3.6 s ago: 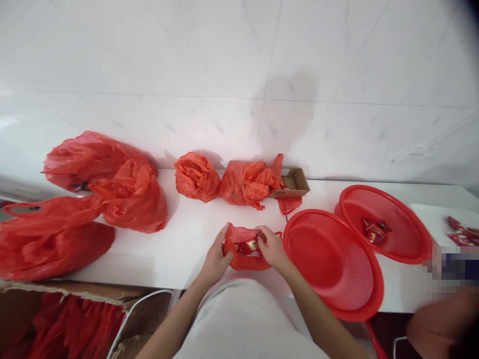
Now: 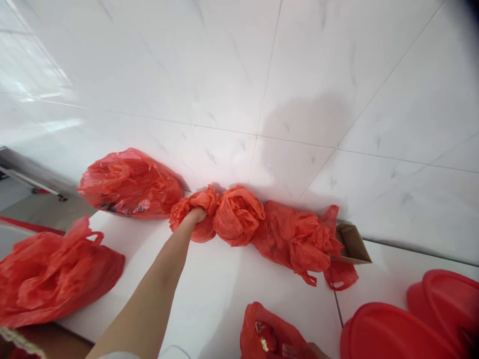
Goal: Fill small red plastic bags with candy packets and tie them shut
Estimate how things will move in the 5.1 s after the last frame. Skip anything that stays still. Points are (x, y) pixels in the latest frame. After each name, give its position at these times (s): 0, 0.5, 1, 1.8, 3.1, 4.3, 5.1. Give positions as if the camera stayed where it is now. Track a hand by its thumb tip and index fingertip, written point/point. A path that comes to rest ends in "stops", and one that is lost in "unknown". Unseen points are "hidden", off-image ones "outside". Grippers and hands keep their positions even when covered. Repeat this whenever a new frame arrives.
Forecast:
small red plastic bag: (274, 346) (272, 340) (279, 353) outside outside outside outside
red candy packet with white label: (291, 355) (291, 350) outside outside hidden hidden hidden
small red and gold candy packet: (265, 344) (265, 341) (276, 357) hidden hidden hidden hidden

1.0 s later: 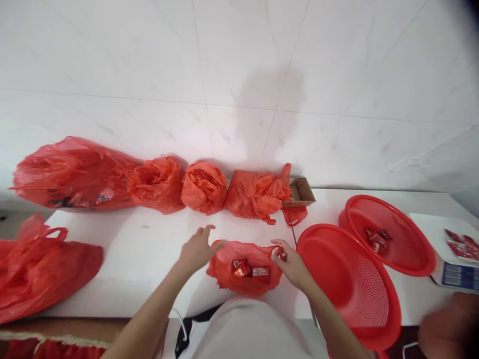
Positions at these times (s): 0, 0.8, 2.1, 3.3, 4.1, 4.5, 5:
small red plastic bag: (243, 267) (250, 267) (266, 283) (260, 300) (250, 279) (251, 278) (242, 279)
red candy packet with white label: (260, 271) (275, 266) hidden hidden hidden hidden hidden
left hand: (218, 237)/(210, 227) (198, 261)/(192, 238) (270, 302)/(261, 252) (243, 283)/(256, 281) (224, 286)/(236, 287) (246, 262)/(254, 264) (232, 259)/(240, 263)
right hand: (273, 254)/(271, 244) (316, 251)/(312, 244) (291, 273)/(284, 266) (256, 277)/(247, 279) (283, 233)/(282, 243) (261, 255)/(260, 257) (251, 262)/(249, 266)

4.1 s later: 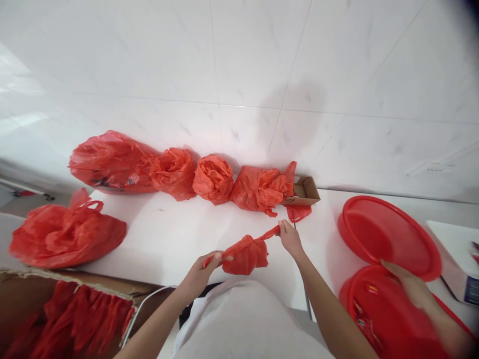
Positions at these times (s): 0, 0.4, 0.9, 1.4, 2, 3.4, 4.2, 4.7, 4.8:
small red plastic bag: (245, 255) (248, 257) (240, 259) (243, 262) (244, 260) (249, 245) (189, 222) (167, 205) (168, 204)
red plastic basket: (400, 317) (400, 317) (400, 317) (400, 317) (400, 317) (400, 317) (400, 317) (350, 279) (343, 272)
left hand: (221, 252)/(232, 257) (243, 240)/(251, 245) (232, 238)/(239, 244) (230, 244)/(234, 253) (228, 248)/(227, 253) (246, 233)/(248, 243) (183, 221)/(185, 219) (162, 204)/(157, 197) (168, 207)/(159, 198)
right hand: (281, 221)/(280, 231) (260, 240)/(259, 244) (250, 247)/(248, 252) (257, 245)/(258, 248) (269, 238)/(265, 247) (252, 231)/(250, 231) (263, 233)/(263, 238) (297, 259)/(302, 251) (296, 250)/(299, 243)

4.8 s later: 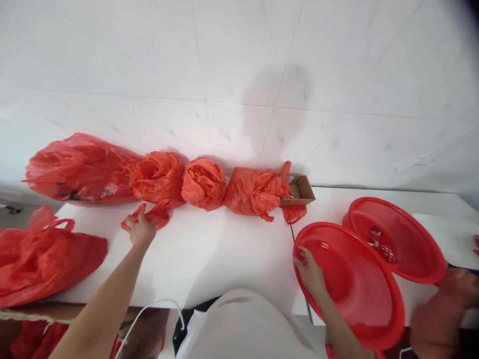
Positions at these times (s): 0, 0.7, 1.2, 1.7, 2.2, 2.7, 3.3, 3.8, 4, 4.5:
small red plastic bag: (155, 216) (147, 223) stops
small red plastic bag: hidden (244, 228) (241, 263) (244, 254) (253, 269) (261, 265) (261, 269) (254, 262) (243, 266) (250, 264)
red plastic basket: (349, 285) (341, 269) stops
small red and gold candy packet: hidden hidden hidden hidden hidden hidden (314, 244) (251, 269) (257, 268) (259, 259)
left hand: (154, 220)/(144, 210) (245, 224)/(251, 226) (244, 252)/(248, 245) (226, 246)/(230, 241) (239, 259)/(243, 253) (224, 266)/(220, 265) (231, 253)/(232, 255) (235, 252)/(236, 250) (218, 244)/(218, 233) (225, 248)/(227, 244)
right hand: (296, 257)/(298, 248) (241, 249)/(236, 244) (262, 257)/(256, 254) (289, 236)/(287, 238) (271, 255)/(262, 254) (313, 248)/(307, 235) (314, 232)/(311, 230) (247, 268)/(245, 266) (254, 270)/(251, 269) unknown

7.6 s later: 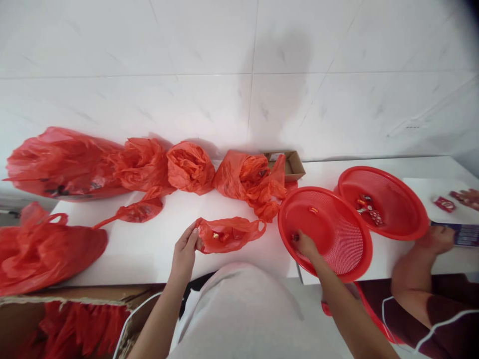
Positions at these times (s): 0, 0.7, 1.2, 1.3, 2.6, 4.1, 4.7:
small red plastic bag: (227, 235) (223, 236) (224, 235) (222, 234) (211, 251) (226, 260) (204, 238)
left hand: (199, 228)/(201, 222) (197, 228)/(197, 220) (200, 228)/(197, 221) (199, 230)/(192, 222) (162, 253)/(156, 269) (209, 254)/(220, 252) (173, 244)/(181, 246)
right hand: (292, 238)/(294, 236) (300, 204)/(300, 201) unknown

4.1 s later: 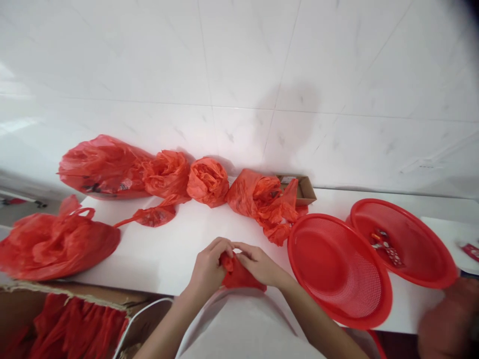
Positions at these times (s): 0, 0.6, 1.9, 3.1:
small red plastic bag: (239, 273) (218, 248) (217, 249) (149, 214)
left hand: (223, 265)/(234, 263) (193, 249)/(198, 252) (217, 249)/(221, 235) (150, 214)/(155, 215)
right hand: (239, 253)/(226, 247) (275, 226)/(271, 231) (264, 255)/(263, 253) (262, 244)/(261, 247)

